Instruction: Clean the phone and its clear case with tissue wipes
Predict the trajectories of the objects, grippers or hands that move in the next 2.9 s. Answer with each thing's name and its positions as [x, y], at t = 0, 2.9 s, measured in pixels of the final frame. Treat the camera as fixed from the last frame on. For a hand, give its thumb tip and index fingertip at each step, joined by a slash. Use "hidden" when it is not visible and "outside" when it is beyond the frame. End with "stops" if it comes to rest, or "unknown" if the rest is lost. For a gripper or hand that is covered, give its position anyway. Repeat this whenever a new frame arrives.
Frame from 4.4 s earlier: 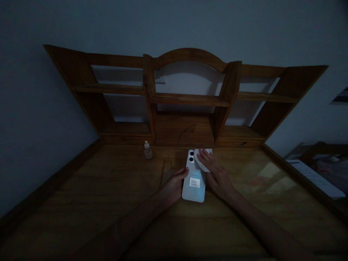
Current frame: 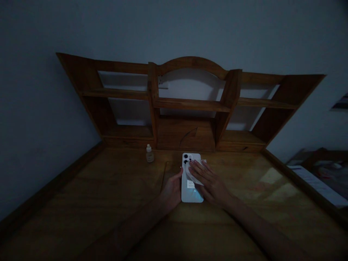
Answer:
white tissue wipe: [194, 172] [203, 164]
right hand: [199, 184]/[190, 170] [205, 175]/[202, 158]

